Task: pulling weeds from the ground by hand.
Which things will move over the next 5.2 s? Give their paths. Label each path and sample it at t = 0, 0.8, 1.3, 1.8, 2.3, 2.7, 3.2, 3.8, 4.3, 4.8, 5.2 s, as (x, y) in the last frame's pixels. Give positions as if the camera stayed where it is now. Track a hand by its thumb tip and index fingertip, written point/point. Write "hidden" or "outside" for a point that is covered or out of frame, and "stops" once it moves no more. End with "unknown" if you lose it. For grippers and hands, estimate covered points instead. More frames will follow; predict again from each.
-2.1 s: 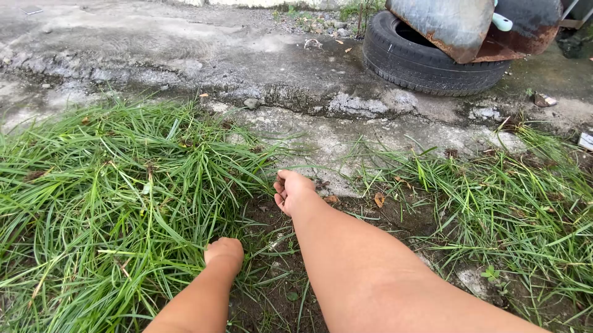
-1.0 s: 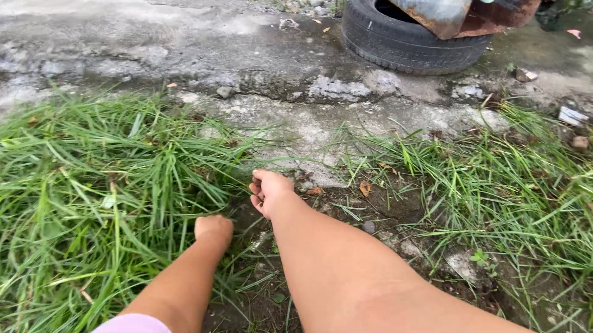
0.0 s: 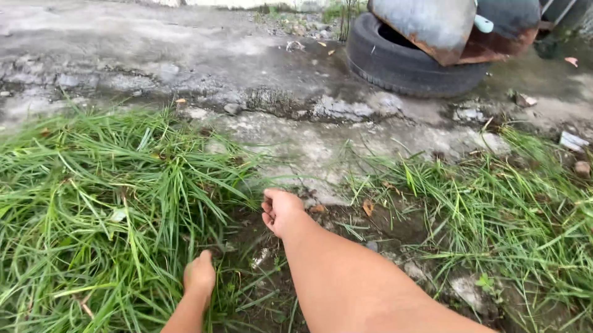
grass clump with large muddy root ball: (196, 250) (229, 186) (239, 185) (249, 178) (246, 178) (238, 174) (243, 185) (238, 234) (218, 170) (139, 153) (151, 165)
left hand: (205, 249)/(210, 259) (217, 181)/(224, 197) (229, 173)/(234, 189) (230, 173)/(227, 182) (232, 175)/(234, 173) (225, 171)/(230, 174) (230, 178)/(222, 176) (228, 224)/(225, 231) (215, 193)/(215, 183) (151, 153)/(165, 156) (197, 190)/(195, 184)
right hand: (267, 190)/(268, 192) (234, 168)/(237, 177) (238, 163)/(239, 168) (244, 168)/(253, 162) (238, 177)/(242, 178) (266, 167)/(271, 167) (239, 174)/(239, 177) (265, 199)/(261, 205) (259, 197)/(261, 203) (274, 202)/(274, 205) (275, 204)/(273, 207)

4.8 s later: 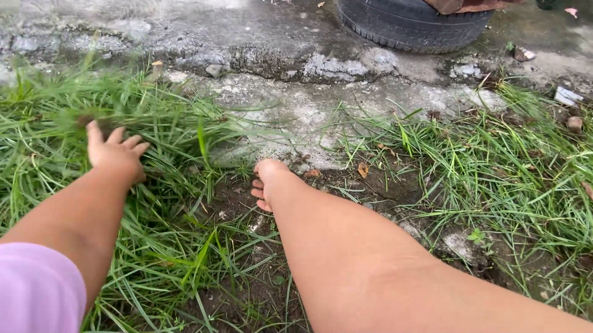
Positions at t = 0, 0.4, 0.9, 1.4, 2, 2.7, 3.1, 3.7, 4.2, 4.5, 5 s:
grass clump with large muddy root ball: (95, 124) (108, 135) (177, 183) stops
thin grass tuft with small roots: hidden hidden hidden (183, 200) (169, 199) (219, 171) (182, 141) hidden hidden hidden hidden
grass clump with dark round roots: hidden hidden hidden hidden hidden hidden hidden hidden (211, 232) (214, 241) (199, 154)
left hand: (114, 124)/(134, 128) (172, 163)/(170, 157) (195, 206)/(192, 203) (192, 203)/(189, 206) (165, 198)/(176, 197) (219, 161)/(218, 171) (173, 140)/(168, 152) (216, 192)/(201, 188) (220, 234)/(221, 240) (210, 227)/(218, 239) (178, 146)/(183, 167)
right hand: (257, 171)/(258, 174) (259, 172)/(257, 176) (262, 173)/(260, 178) (271, 172)/(270, 175) (256, 167)/(251, 174) (226, 153)/(229, 162) (240, 148)/(239, 148) (241, 163)/(238, 168) (226, 201)/(236, 204) (228, 197)/(236, 206) (221, 128)/(208, 145)

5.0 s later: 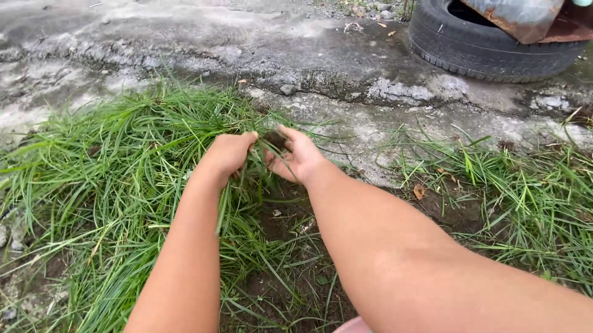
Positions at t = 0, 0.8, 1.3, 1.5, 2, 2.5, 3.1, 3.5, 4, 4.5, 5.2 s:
grass clump with dark round roots: (267, 144) (255, 131) (256, 128) (263, 130) (260, 136) (165, 103) (158, 139) stops
long-bladed grass tuft: hidden hidden hidden hidden hidden hidden (226, 224) (257, 230) (251, 242) (250, 250) (238, 130)
left hand: (249, 137)/(250, 155) (247, 135)/(247, 137) (250, 137)/(253, 138) (249, 142)/(250, 138) (250, 155)/(256, 144) (195, 143)/(172, 120) (239, 247)/(239, 235) (272, 250)/(271, 241) (262, 248)/(259, 252) (255, 249)/(258, 260) (220, 123)/(220, 137)
right hand: (283, 127)/(271, 139) (259, 123)/(260, 130) (267, 116)/(271, 119) (281, 119)/(282, 119) (267, 127)/(270, 132) (281, 130)/(285, 122) (283, 139)/(292, 141) (269, 148)/(275, 147) (270, 149)/(275, 149) (275, 148)/(278, 147) (266, 124)/(262, 145)

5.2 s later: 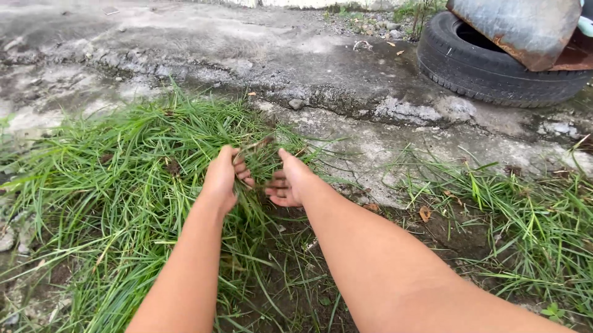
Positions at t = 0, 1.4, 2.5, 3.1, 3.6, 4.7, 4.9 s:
grass clump with large muddy root ball: (261, 198) (261, 198) (246, 179) (259, 187) stops
left hand: (234, 152)/(233, 166) (265, 244)/(276, 231) (211, 259)/(229, 243) (263, 239)/(262, 232) (241, 244)/(239, 244) (245, 229)/(239, 238) (242, 236)/(233, 244)
right hand: (278, 154)/(273, 173) (297, 170)/(298, 174) (303, 177)/(304, 181) (292, 178)/(293, 181) (300, 177)/(302, 181) (293, 178)/(294, 183) (291, 176)/(293, 183)

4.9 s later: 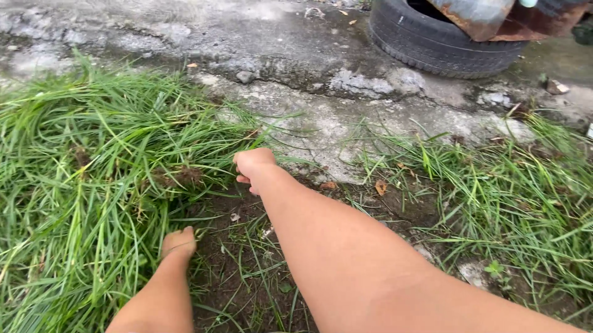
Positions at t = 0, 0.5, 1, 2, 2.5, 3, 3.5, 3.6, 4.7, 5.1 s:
grass tuft with narrow brown root: (178, 229) (172, 235) (168, 225) (114, 87) (24, 103) stops
handful of loose grass blades: hidden hidden hidden hidden hidden (165, 251) (175, 262) (173, 263) (200, 178) (183, 211)
left hand: (192, 225)/(183, 235) (182, 231)/(180, 235) (157, 221)/(166, 220) (110, 87)/(92, 94) (219, 223)/(208, 208) (185, 270)/(185, 264) (192, 274)/(188, 271) (186, 277)/(185, 275) (130, 127)/(65, 72) (157, 250)/(194, 234)
right hand: (236, 159)/(239, 166) (248, 158)/(248, 162) (235, 157)/(237, 162) (225, 139)/(228, 143) (219, 149)/(223, 149) (216, 153)/(221, 156) (220, 155)/(224, 158) (221, 155)/(225, 158) (238, 151)/(240, 155) (235, 149)/(239, 155)

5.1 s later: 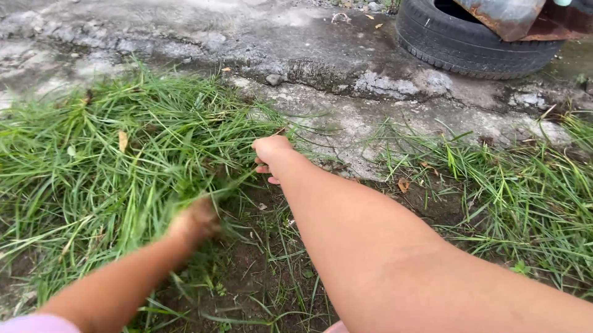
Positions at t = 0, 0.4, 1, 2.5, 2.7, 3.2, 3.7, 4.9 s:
handful of loose grass blades: (206, 202) (62, 93) hidden hidden hidden hidden hidden hidden
left hand: (181, 236)/(215, 224) (79, 94)/(105, 95) (271, 222)/(265, 211) (279, 247)/(285, 235) (278, 245)/(278, 243) (258, 227)/(257, 236) (253, 237)/(250, 236) (262, 234)/(254, 236)
right hand: (255, 144)/(258, 150) (263, 148)/(267, 153) (281, 149)/(283, 150) (280, 149)/(282, 152) (282, 149)/(285, 152) (282, 149)/(284, 150) (276, 151)/(278, 155) (277, 157)/(278, 162)

